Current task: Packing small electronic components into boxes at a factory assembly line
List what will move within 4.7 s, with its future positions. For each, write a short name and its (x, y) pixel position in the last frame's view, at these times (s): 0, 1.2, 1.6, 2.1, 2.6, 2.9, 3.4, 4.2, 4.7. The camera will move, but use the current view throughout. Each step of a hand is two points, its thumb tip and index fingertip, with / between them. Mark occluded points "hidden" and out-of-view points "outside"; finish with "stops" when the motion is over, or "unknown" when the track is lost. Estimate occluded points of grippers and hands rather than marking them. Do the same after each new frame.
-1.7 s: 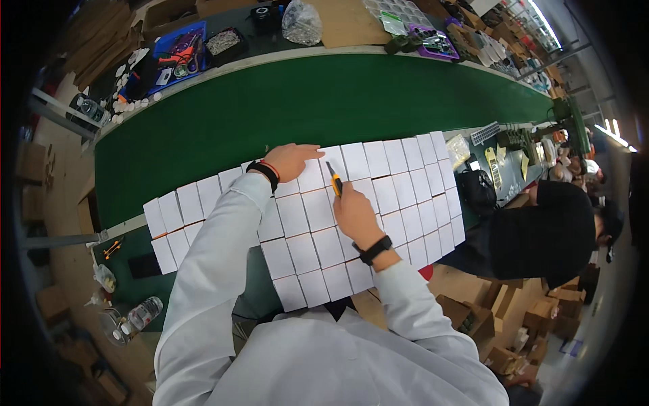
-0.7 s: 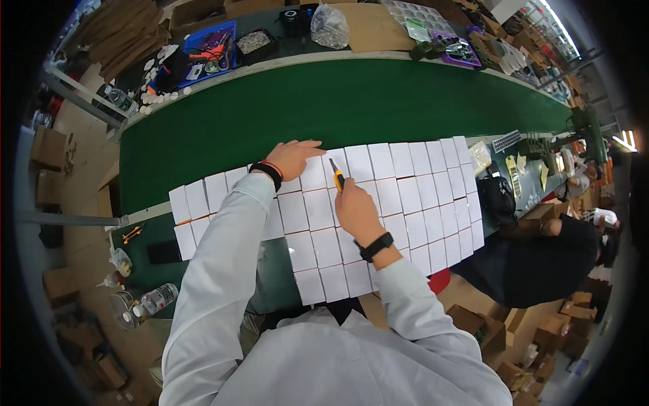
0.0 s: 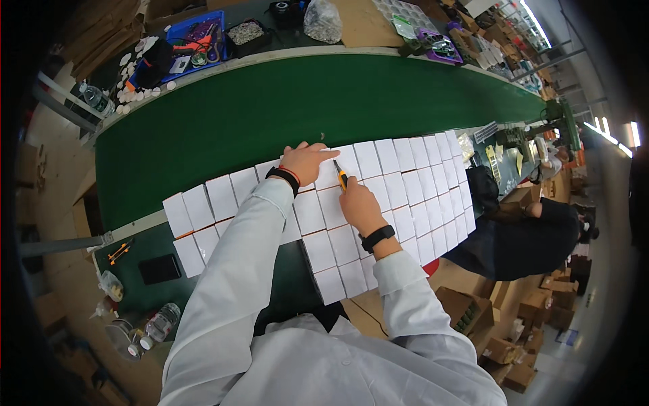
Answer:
yellow and black utility knife: (343, 179) (321, 183) (320, 195) (297, 185) (298, 186) (298, 180) (299, 196) (279, 205) (250, 196)
left hand: (309, 165)/(336, 155) (296, 166)/(318, 155) (292, 163)/(316, 153) (275, 165)/(294, 157) (275, 166)/(294, 158) (275, 165)/(295, 157) (250, 164)/(266, 151) (237, 176)/(256, 162) (227, 183)/(247, 171)
right hand: (346, 193)/(352, 189) (323, 199)/(330, 194) (326, 207)/(331, 205) (297, 202)/(304, 198) (298, 201)/(305, 196) (299, 195)/(306, 192) (298, 215)/(307, 210) (279, 223)/(286, 215) (250, 212)/(259, 209)

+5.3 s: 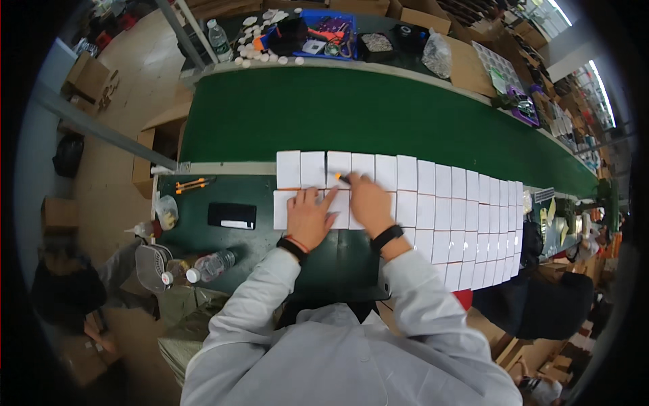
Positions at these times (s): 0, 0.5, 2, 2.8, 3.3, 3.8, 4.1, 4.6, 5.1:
yellow and black utility knife: (343, 179) (351, 164) (332, 190) (331, 175) (305, 178) (303, 179) (303, 188) (305, 223) (289, 196)
left hand: (333, 214)/(335, 190) (331, 198)/(329, 179) (316, 164)/(332, 158) (318, 163)/(327, 152) (291, 161)/(287, 149) (293, 162)/(289, 153) (288, 162)/(279, 149) (295, 211)/(283, 194) (294, 215)/(284, 205)
right hand: (355, 187)/(354, 181) (349, 174)/(358, 173) (328, 203)/(336, 203) (331, 191)/(335, 188) (309, 194)/(314, 190) (300, 193)/(307, 191) (299, 205)/(306, 202) (300, 240)/(309, 226) (291, 200)/(289, 201)

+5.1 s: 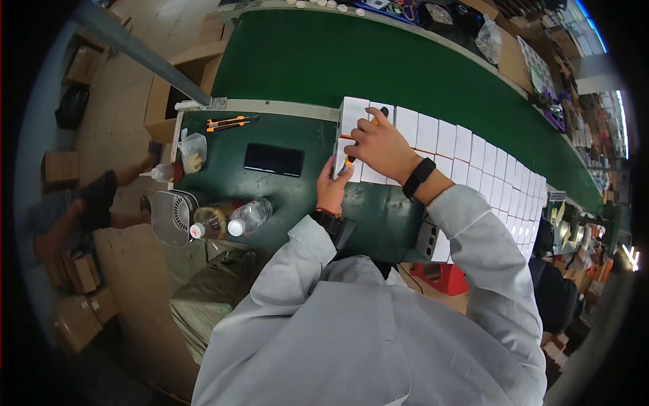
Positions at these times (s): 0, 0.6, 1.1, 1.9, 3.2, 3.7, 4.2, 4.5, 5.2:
yellow and black utility knife: (358, 145) (347, 136) (358, 128) (365, 170) (388, 178) (385, 199) (411, 181) stops
left hand: (350, 167)/(336, 155) (352, 169)/(338, 156) (346, 171)/(326, 154) (347, 155)/(367, 147) (367, 160)/(390, 153) (371, 161)/(390, 154) (393, 167)/(411, 157) stops
right hand: (361, 149)/(357, 150) (348, 146)/(347, 147) (377, 135)/(377, 128) (358, 187)/(367, 179) (383, 195)/(393, 186) (385, 211)/(394, 203) (406, 196)/(417, 184) stops

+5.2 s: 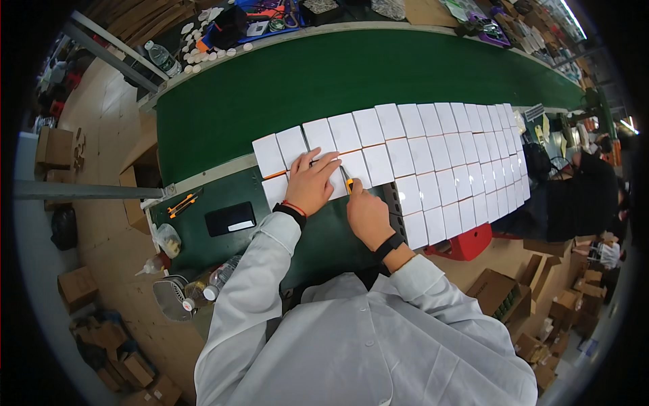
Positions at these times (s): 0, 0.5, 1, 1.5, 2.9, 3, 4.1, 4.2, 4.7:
yellow and black utility knife: (350, 185) (375, 192) (375, 181) (404, 179) (408, 168) (409, 163) (433, 179) (446, 175) (440, 158)
left hand: (326, 182)/(338, 164) (336, 175)/(350, 156) (347, 172)/(365, 156) (359, 161)/(377, 146) (387, 154)/(407, 145) (388, 154)/(409, 145) (408, 149)/(425, 145) (415, 148)/(433, 142) (420, 148)/(441, 141)
right hand: (353, 199)/(357, 187) (377, 207)/(382, 194) (377, 194)/(381, 182) (404, 195)/(408, 182) (413, 182)/(415, 170) (413, 179)/(415, 170) (441, 187)/(439, 178) (450, 187)/(450, 175) (442, 172)/(444, 162)

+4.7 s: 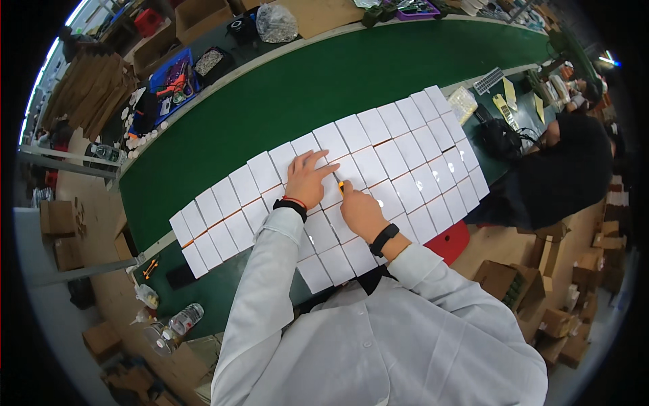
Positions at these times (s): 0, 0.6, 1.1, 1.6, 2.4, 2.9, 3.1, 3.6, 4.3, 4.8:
yellow and black utility knife: (342, 187) (353, 202) (366, 180) (365, 179) (384, 177) (387, 179) (408, 169) (399, 163) (414, 156) (417, 159)
left hand: (313, 183)/(337, 168) (318, 182)/(338, 166) (333, 174)/(354, 157) (337, 172)/(356, 155) (352, 171)/(374, 155) (355, 168)/(375, 152) (362, 167)/(380, 150) (374, 161)/(392, 144) (346, 254)/(354, 230) (393, 158)/(408, 139)
right hand: (347, 201)/(349, 188) (364, 212)/(366, 209) (372, 193)/(372, 183) (371, 193)/(372, 181) (389, 190)/(390, 172) (395, 188)/(395, 183) (411, 184)/(412, 173) (405, 176)/(406, 164) (421, 169)/(421, 154) (423, 170)/(423, 156)

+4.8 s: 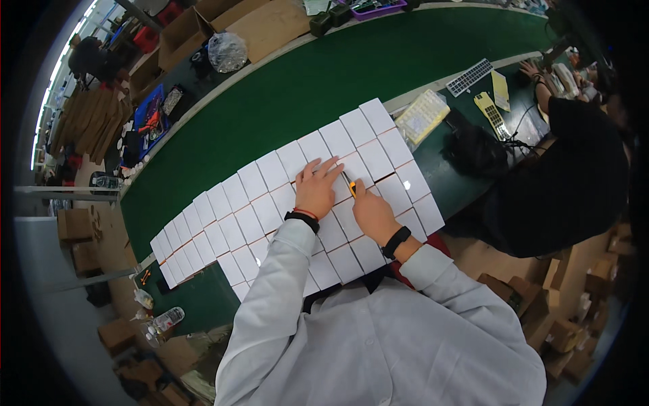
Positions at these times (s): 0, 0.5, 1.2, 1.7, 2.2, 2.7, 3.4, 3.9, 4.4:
yellow and black utility knife: (353, 188) (350, 183) (372, 174) (392, 180) (390, 160) (418, 199) (411, 196) (413, 200) (390, 206)
left hand: (324, 189)/(341, 167) (323, 188)/(341, 168) (345, 167)/(361, 152) (352, 163)/(368, 144) unknown
right hand: (359, 201)/(362, 183) (354, 196)/(358, 184) (379, 185)/(380, 173) (399, 192)/(399, 180) (398, 171)/(398, 158) (423, 213)/(424, 193) (416, 211)/(416, 190) (420, 207)/(421, 199) (397, 219)/(398, 201)

